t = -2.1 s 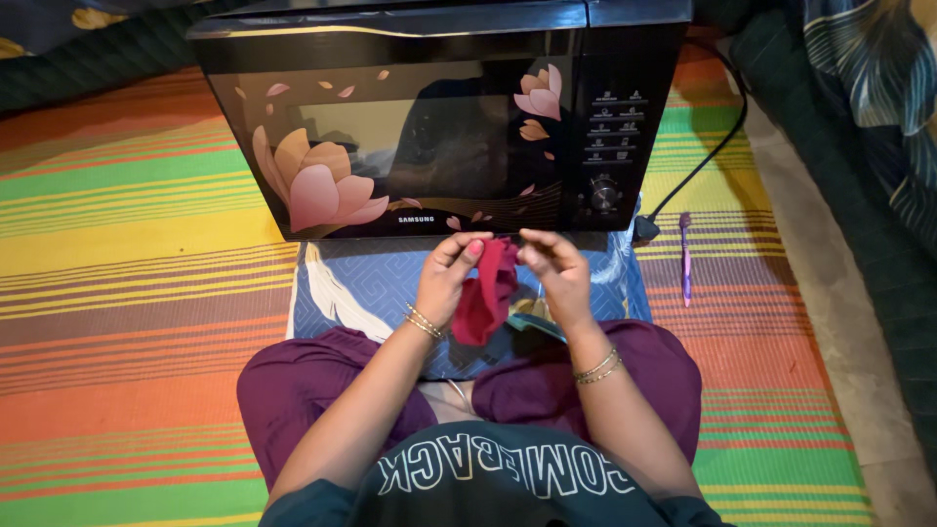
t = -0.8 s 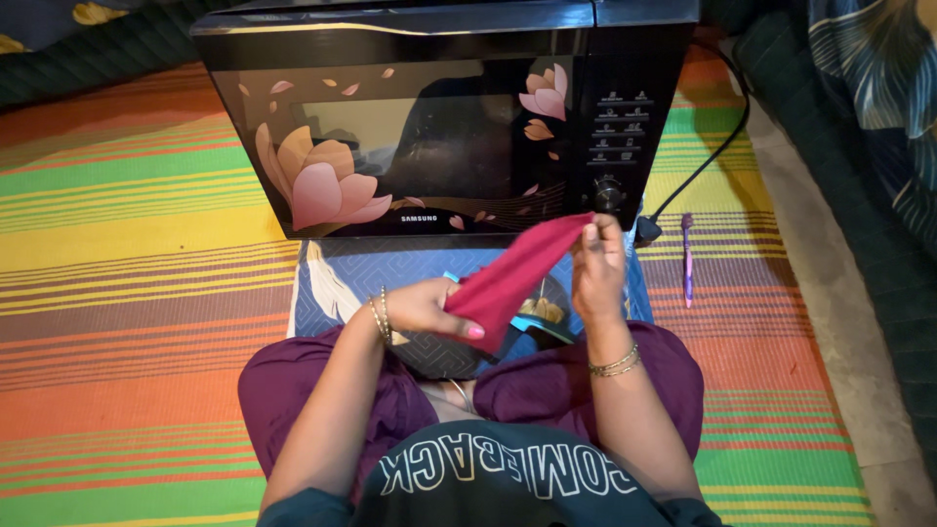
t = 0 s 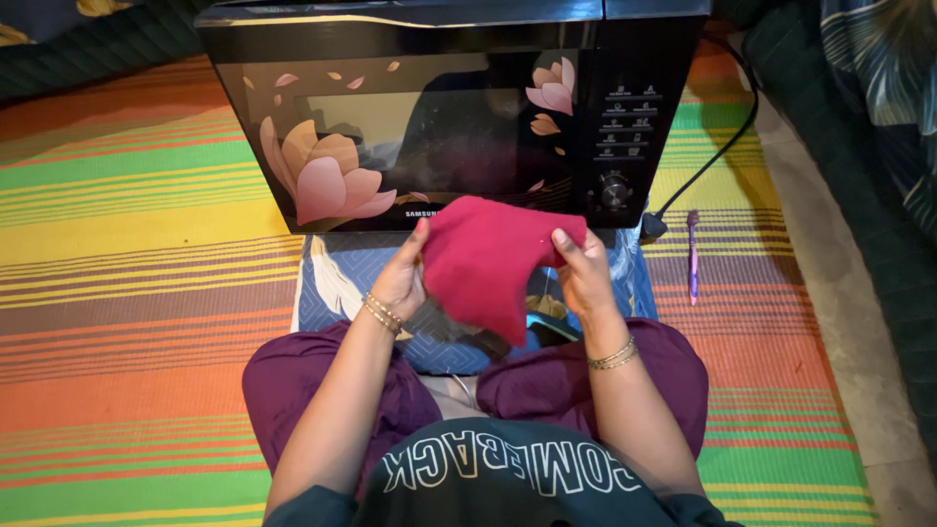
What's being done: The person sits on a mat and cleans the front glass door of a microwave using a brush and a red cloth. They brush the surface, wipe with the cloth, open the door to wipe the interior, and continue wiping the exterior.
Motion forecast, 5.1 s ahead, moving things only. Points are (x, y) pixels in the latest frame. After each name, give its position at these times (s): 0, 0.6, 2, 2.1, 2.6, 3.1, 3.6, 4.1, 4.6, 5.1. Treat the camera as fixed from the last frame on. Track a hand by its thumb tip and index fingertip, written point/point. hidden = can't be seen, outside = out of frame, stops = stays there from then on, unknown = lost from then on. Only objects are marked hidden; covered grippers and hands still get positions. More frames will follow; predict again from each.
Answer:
red cloth: (490, 263) (511, 267) (479, 210) (481, 180) (482, 137) (348, 45) (308, 66) (328, 154) (328, 179) (342, 186)
left hand: (426, 227)/(453, 223) (450, 259)/(440, 236) (422, 190)/(415, 173) (419, 159)/(412, 143) (434, 138)/(402, 107) (350, 77)/(300, 23) (269, 115)/(229, 87) (297, 204)/(271, 178) (315, 220)/(276, 199) (339, 214)/(293, 190)
right hand: (558, 232)/(552, 224) (563, 229)/(565, 223) (536, 184)/(552, 158) (543, 152)/(564, 120) (457, 128)/(492, 79) (331, 47)/outside (249, 93)/(207, 39) (284, 180)/(246, 143) (284, 226)/(255, 173) (317, 214)/(292, 170)

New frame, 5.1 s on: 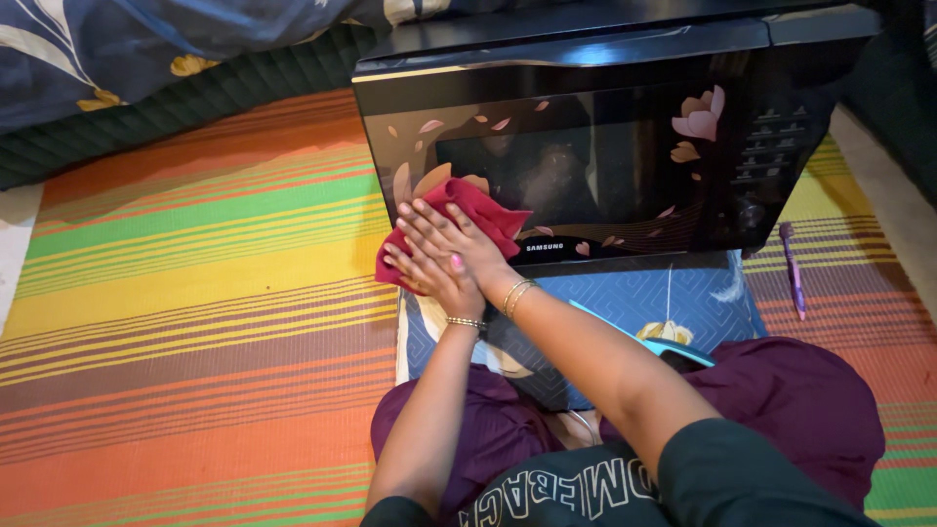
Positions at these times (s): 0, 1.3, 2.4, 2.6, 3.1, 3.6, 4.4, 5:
red cloth: (451, 230) (499, 236) (545, 282) (562, 301) (548, 308) (544, 308) (529, 316) (526, 322)
left hand: (455, 258)/(402, 238) (502, 266)/(464, 234) (488, 306)/(472, 305) (507, 307)/(491, 301) (488, 310)/(492, 293) (487, 309)/(480, 312) (495, 309)/(519, 294) (499, 318)/(505, 305)
right hand: (422, 259)/(402, 218) (479, 249)/(474, 211) (614, 250)/(627, 233) (632, 244)/(648, 223) (613, 249)/(617, 248) (605, 244)/(603, 228) (547, 282)/(560, 250) (530, 298)/(561, 259)

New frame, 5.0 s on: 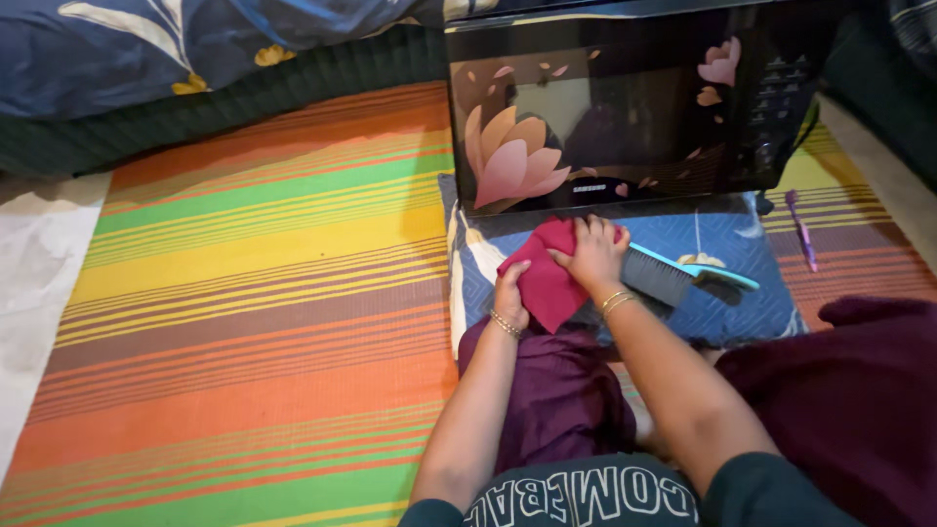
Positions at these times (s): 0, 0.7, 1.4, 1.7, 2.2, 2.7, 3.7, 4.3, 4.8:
red cloth: (549, 271) (530, 257) (536, 269) (554, 203) (574, 182) (567, 184) (581, 143) (475, 90) (603, 70)
left hand: (526, 263)/(531, 255) (516, 262)/(513, 259) (516, 261)/(523, 259) (544, 218)/(539, 213) (560, 191)/(554, 185) (524, 190)/(527, 181) (499, 149)/(471, 123) (499, 160)/(465, 136) (491, 158)/(465, 131)
right hand: (552, 251)/(578, 217) (526, 235)/(546, 227) (554, 272)/(545, 251) (577, 237)/(582, 209) (600, 204)/(597, 193) (592, 216)/(583, 199) (597, 157)/(587, 128) (466, 125)/(451, 70) (578, 105)/(586, 48)

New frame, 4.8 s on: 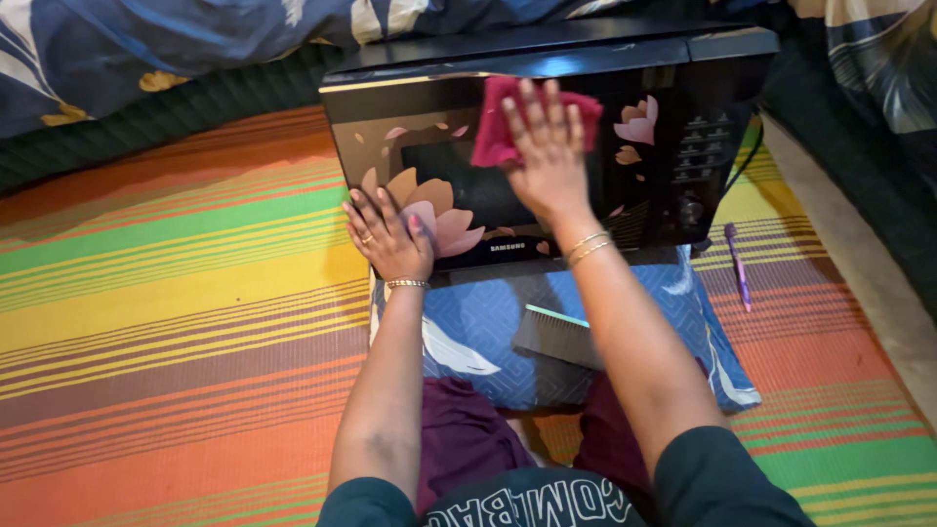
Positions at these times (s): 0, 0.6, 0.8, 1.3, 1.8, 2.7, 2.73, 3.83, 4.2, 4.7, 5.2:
red cloth: (533, 122) (648, 178) (640, 194) (623, 218) (580, 227) (425, 224) (419, 216) (405, 220) (420, 255) (554, 216) (627, 212)
left hand: (412, 214)/(379, 187) (413, 219)/(379, 192) (416, 238)/(386, 214) (429, 262)/(395, 243) (432, 261)/(384, 248) (419, 269)/(375, 258) (418, 269)/(374, 259) (435, 266)/(369, 262) (431, 269)/(376, 253) (450, 290)/(421, 255) (437, 298)/(420, 259)
right hand: (508, 159)/(510, 98) (607, 189)/(658, 155) (598, 206)/(651, 174) (574, 229)/(631, 196) (538, 263)/(574, 209) (411, 259)/(392, 220) (404, 248)/(384, 208) (382, 258)/(367, 213) (404, 291)/(390, 249) (527, 247)/(532, 201) (575, 233)/(624, 189)

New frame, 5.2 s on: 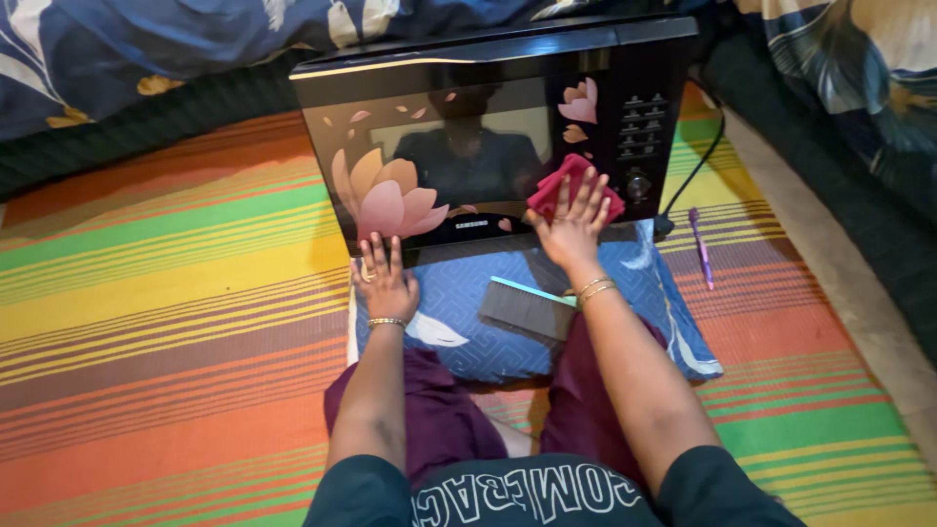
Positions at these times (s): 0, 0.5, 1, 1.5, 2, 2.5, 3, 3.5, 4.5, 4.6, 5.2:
red cloth: (572, 192) (565, 199) (563, 213) (615, 238) (576, 97) (534, 104) (612, 95) (627, 85) (536, 232) (513, 245) (409, 374)
black microwave door with flower print: (460, 149) (460, 149) (460, 149) (460, 149) (460, 149) (460, 149) (460, 149) (481, 162) (446, 283) (433, 288) (385, 233)
left hand: (409, 274)/(393, 236) (427, 267)/(393, 242) (514, 296)/(476, 263) (528, 148)/(498, 87) (503, 114)/(457, 52) (499, 110)/(461, 53) (508, 106)/(465, 55) (502, 104)/(466, 62) (412, 118)/(396, 86) (390, 125)/(387, 87) (284, 119)/(311, 84)
right hand: (529, 212)/(569, 171) (517, 232)/(560, 178) (567, 237)/(577, 206) (604, 253)/(627, 229) (556, 126)/(581, 84) (511, 133)/(535, 85) (602, 88)/(628, 65) (589, 63)/(581, 57) (476, 214)/(463, 166) (425, 264)/(423, 208) (392, 464)/(357, 445)

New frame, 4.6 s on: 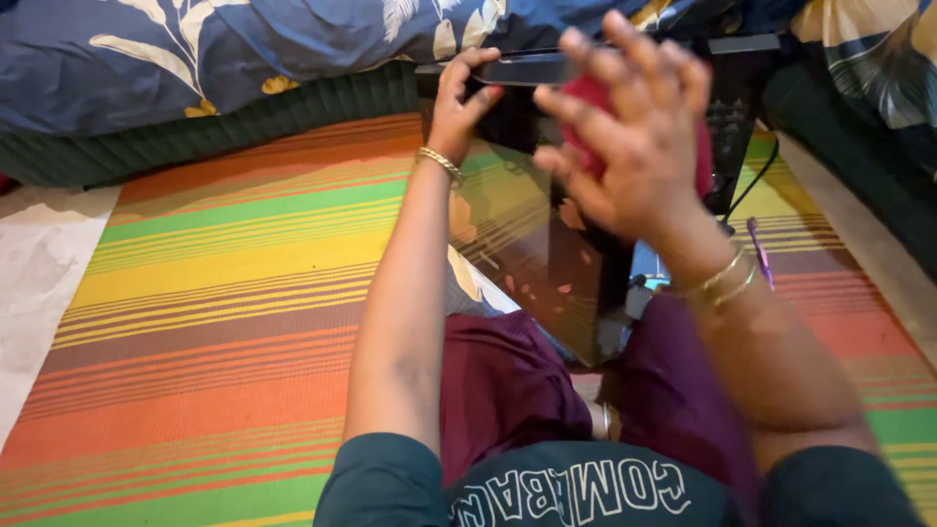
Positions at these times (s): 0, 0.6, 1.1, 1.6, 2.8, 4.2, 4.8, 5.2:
red cloth: (630, 139) (505, 287) (428, 261) (421, 268) hidden (599, 238) (597, 160) (638, 274)
black microwave door with flower print: (527, 217) (482, 174) (394, 207) (369, 206) (439, 185) (544, 155) (544, 151) (572, 131)
left hand: (491, 85)/(490, 54) (405, 73)/(425, 51) (396, 236)/(361, 159) (371, 235)/(336, 178) (455, 235)/(404, 167) outside/(590, 46) outside/(600, 37) (646, 6)/(632, 44)
right hand: (547, 161)/(553, 109) (483, 372)/(458, 344) (438, 302)/(419, 283) (436, 255)/(419, 223) (427, 240)/(411, 226) (566, 259)/(571, 216) (568, 139)/(631, 47) (608, 286)/(644, 233)

